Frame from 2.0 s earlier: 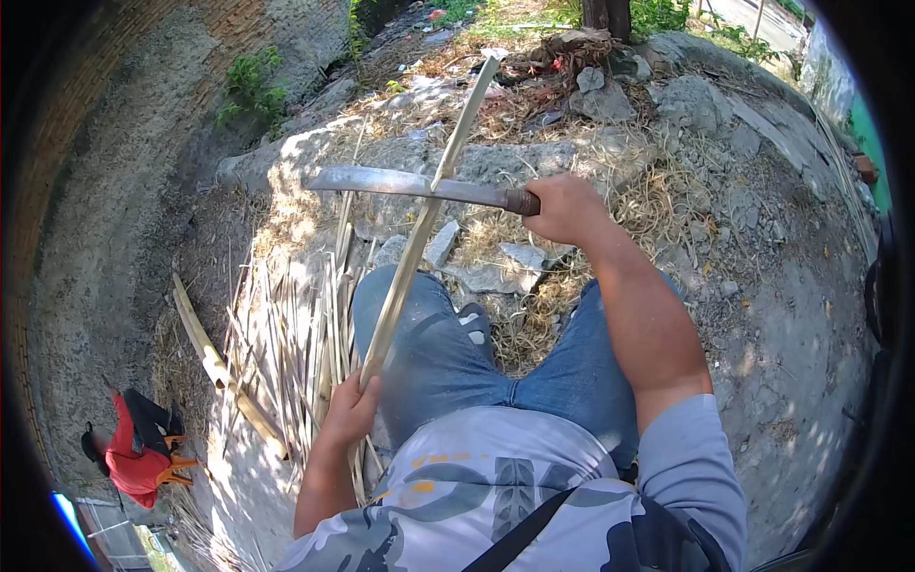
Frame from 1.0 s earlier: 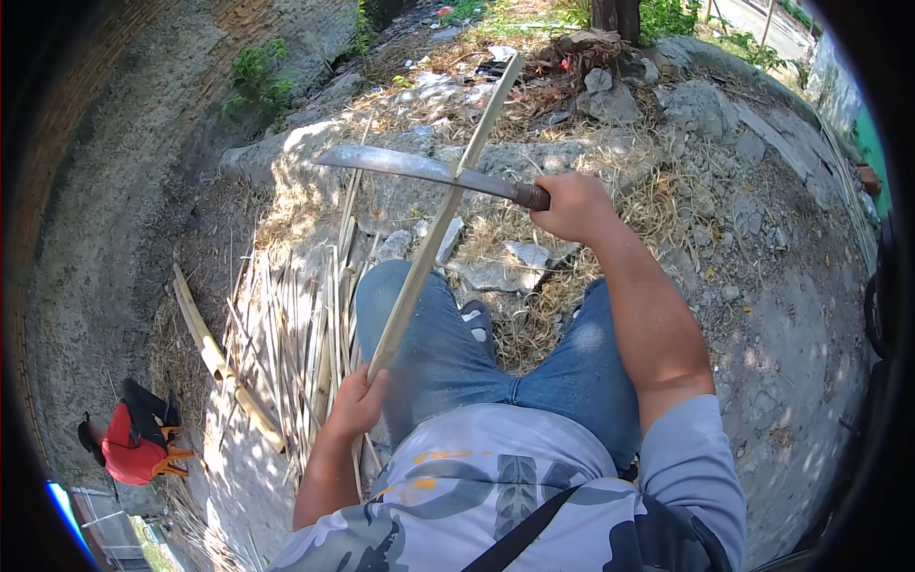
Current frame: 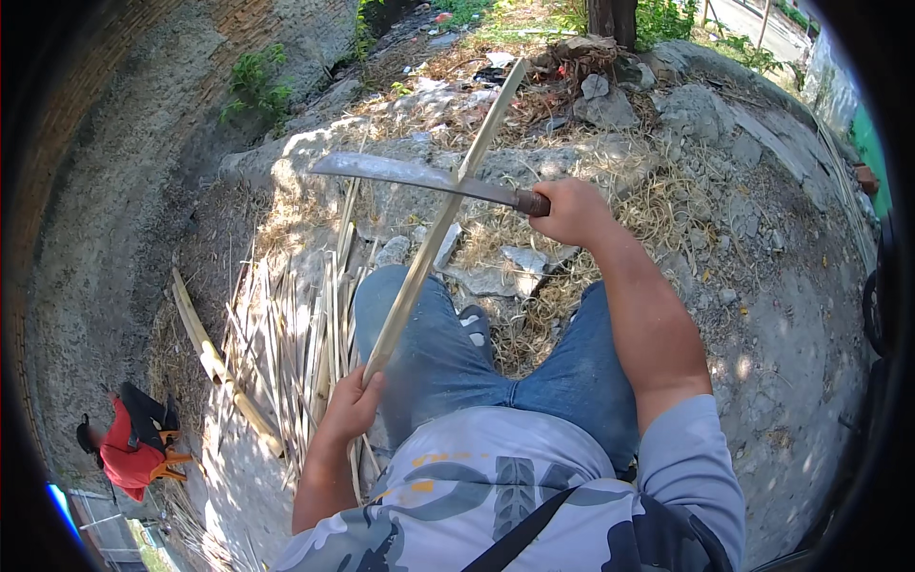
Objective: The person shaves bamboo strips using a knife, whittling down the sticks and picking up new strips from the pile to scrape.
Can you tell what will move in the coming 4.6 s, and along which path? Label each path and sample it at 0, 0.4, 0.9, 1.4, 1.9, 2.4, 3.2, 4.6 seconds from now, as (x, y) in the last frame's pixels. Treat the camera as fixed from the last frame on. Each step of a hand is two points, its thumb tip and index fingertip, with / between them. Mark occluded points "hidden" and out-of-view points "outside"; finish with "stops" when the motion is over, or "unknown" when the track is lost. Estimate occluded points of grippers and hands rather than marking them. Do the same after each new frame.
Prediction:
machete with a brown handle: (433, 179) (435, 199) (448, 167) (413, 236) (445, 174) (413, 269) (416, 212) (460, 162)
long pale bamboo strip: (439, 232) (439, 235) (438, 234) (445, 209) (441, 226) (448, 226) (418, 234) (416, 250)
left hand: (381, 376)/(384, 378) (376, 370)/(380, 373) (378, 374)/(379, 380) (384, 359)/(386, 367) (368, 379)/(371, 387) (387, 368)/(387, 374) (374, 370)/(378, 378) (341, 392)/(340, 405)
right hand: (537, 219)/(540, 207) (538, 208)/(541, 196) (545, 217)/(546, 202) (520, 238)/(523, 225) (544, 208)/(549, 197) (510, 246)/(509, 233) (525, 239)/(526, 227) (552, 202)/(557, 190)

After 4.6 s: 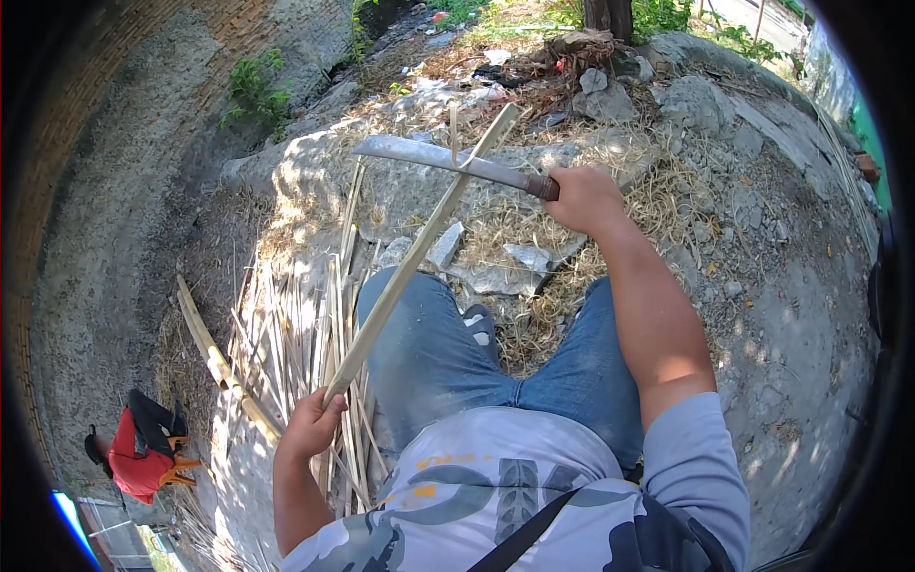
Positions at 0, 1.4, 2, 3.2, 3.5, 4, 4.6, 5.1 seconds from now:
machete with a brown handle: (459, 162) (418, 256) (469, 151) (471, 160) (510, 118) (445, 231) (517, 117) (514, 118)
long pale bamboo strip: (417, 252) (443, 231) (419, 248) (439, 239) (424, 247) (447, 256) (438, 253) (425, 268)
left hand: (345, 395)/(344, 408) (368, 376)/(367, 385) (352, 396)/(351, 407) (358, 376)/(358, 390) (348, 390)/(347, 402) (370, 380)/(369, 389) (351, 399)/(349, 408) (332, 411)/(329, 424)
right hand: (554, 200)/(558, 188) (523, 244)/(522, 231) (558, 202)/(562, 193) (563, 198)/(565, 188) (576, 187)/(584, 178) (548, 221)/(547, 210) (580, 191)/(585, 181) (579, 198)/(581, 184)

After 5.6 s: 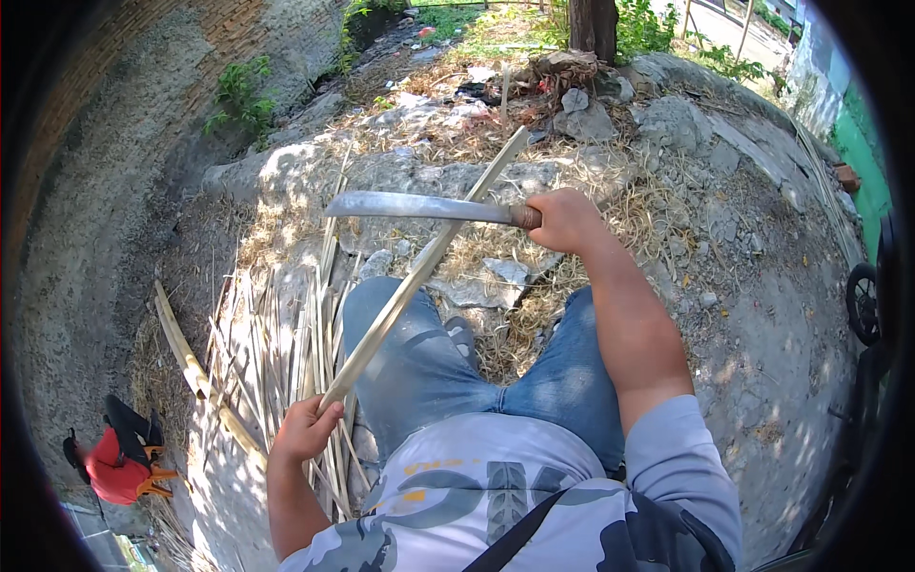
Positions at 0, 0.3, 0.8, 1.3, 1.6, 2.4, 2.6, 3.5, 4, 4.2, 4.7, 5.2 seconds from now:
machete with a brown handle: (436, 207) (508, 132) (619, 128) (661, 105) (728, 124) (704, 192) (714, 203) (611, 191) (570, 193) (547, 208) (557, 222) (563, 247)
long pale bamboo strip: (422, 267) (400, 270) (400, 231) (363, 239) (343, 240) (249, 185) (203, 184) (280, 168) (307, 186) (313, 199) (328, 249) (339, 324)
left hand: (339, 406)/(335, 418) (319, 416)/(318, 429) (321, 384)/(316, 393) (324, 379)/(318, 385) (328, 369)/(325, 378) (283, 344)/(297, 350) (251, 331)/(275, 329) (418, 248)/(446, 230) (430, 265)/(457, 252) (424, 284)/(453, 268) (380, 352)/(371, 329) (239, 306)/(235, 276)
right hand: (538, 227)/(541, 217) (563, 206)/(567, 197) (593, 174)/(597, 182) (627, 197)/(633, 210) (670, 273)/(683, 283) (656, 322)/(664, 323) (668, 328)/(676, 327) (576, 344)/(584, 297) (553, 342)/(560, 319) (548, 358)/(556, 340) (563, 364)/(575, 354) (605, 359)/(605, 347)

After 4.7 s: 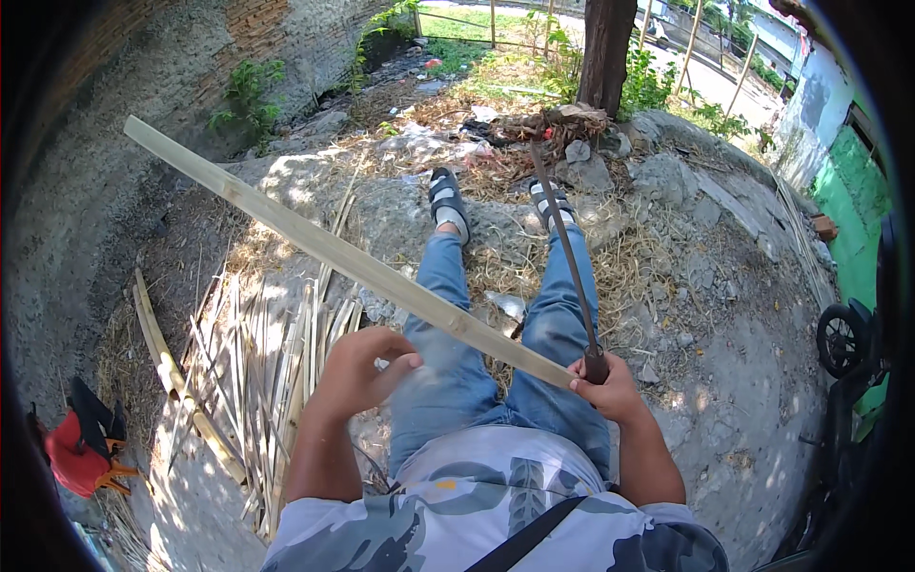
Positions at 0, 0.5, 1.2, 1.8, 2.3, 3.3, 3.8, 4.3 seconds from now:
machete with a brown handle: (570, 260) (570, 282) (503, 271) (473, 282) (430, 317) (418, 319) (421, 309) (406, 333)
long pale bamboo strip: (355, 263) (372, 336) (488, 296) (494, 273) (485, 273) (471, 259) (473, 258) (481, 263)
left hand: (414, 365)/(405, 342) (262, 307)/(265, 275) (407, 374)/(393, 384) (415, 371)/(401, 384) (418, 370)/(404, 383) (421, 382)/(397, 392) stops
right hand: (569, 383)/(579, 375) (603, 380)/(603, 370) (559, 364)/(569, 353) (560, 343)/(569, 328) (537, 341)/(539, 329) (526, 335)/(526, 324) (524, 334)/(524, 321) (513, 347)/(511, 335)

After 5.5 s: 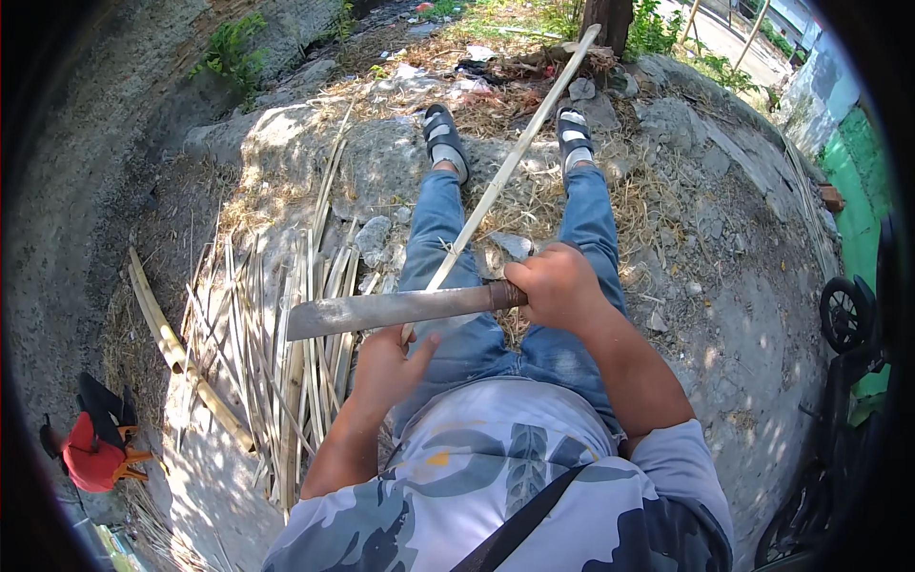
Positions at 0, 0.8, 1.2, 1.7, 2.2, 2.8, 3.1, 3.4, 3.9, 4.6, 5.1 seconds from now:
machete with a brown handle: (409, 307) (383, 317) (400, 296) (388, 314) (405, 284) (397, 297) (413, 255) (412, 240) (456, 216) (448, 233) (461, 226)
long pale bamboo strip: (490, 194) (497, 174) (510, 173) (544, 183) (525, 167) (512, 166) (515, 169) (504, 167) (518, 184) (515, 189) (524, 194)
left hand: (437, 339)/(415, 336) (444, 331)/(435, 319) (431, 335)/(423, 329) (408, 325)/(420, 329) (418, 313)/(420, 334) (427, 312)/(433, 334) (436, 307)/(442, 327) (428, 305)/(436, 324) (418, 319)/(425, 339) (417, 331)/(426, 352) (410, 335)/(419, 355)
right hand: (526, 302)/(522, 287) (510, 325)/(507, 304) (525, 308)/(525, 288) (515, 319)/(517, 298) (519, 307)/(527, 284) (519, 304)/(523, 286) (525, 296)/(533, 278) (533, 284)/(540, 266) (555, 269)/(564, 252) (552, 281)/(564, 269) (567, 274)/(576, 258)

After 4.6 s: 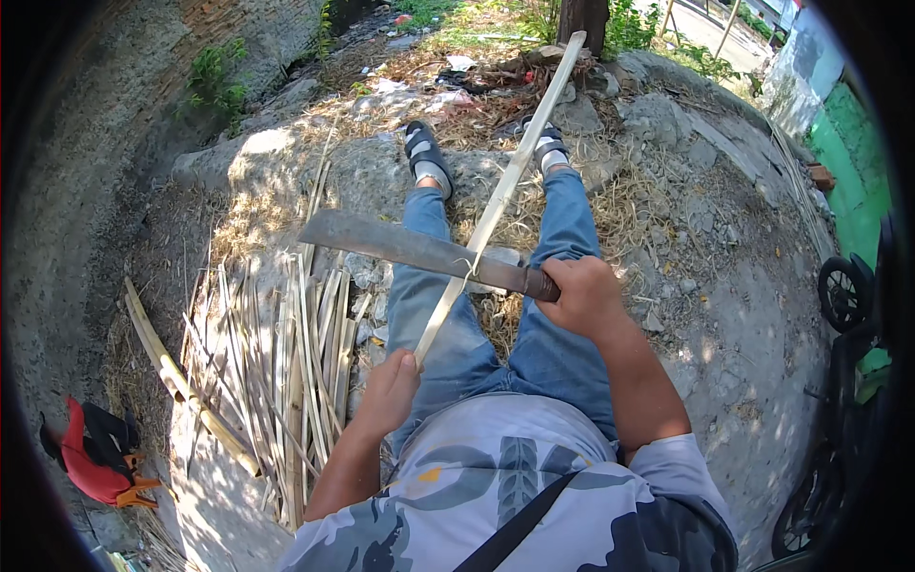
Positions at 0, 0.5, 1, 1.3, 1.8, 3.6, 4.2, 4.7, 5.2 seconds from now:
machete with a brown handle: (432, 255) (444, 247) (464, 252) (441, 279) (477, 230) (507, 264) (509, 214) (505, 224) (506, 203)
long pale bamboo strip: (496, 204) (506, 208) (534, 207) (521, 185) (519, 188) (578, 206) (547, 198) (530, 198) (534, 204)
left hand: (409, 354)/(419, 374) (402, 358)/(412, 376) (418, 356)/(415, 369) (421, 343)/(417, 359) (422, 348)/(420, 364) (429, 359)/(423, 362) (433, 349)/(430, 362) stops
right hand: (539, 295)/(551, 282) (554, 286)/(562, 270) (576, 285)/(585, 270) (556, 299)/(569, 286) (574, 292)/(587, 281) (631, 274)/(645, 276) (602, 298)/(613, 280) (603, 271)/(613, 258) (594, 265)/(603, 256)

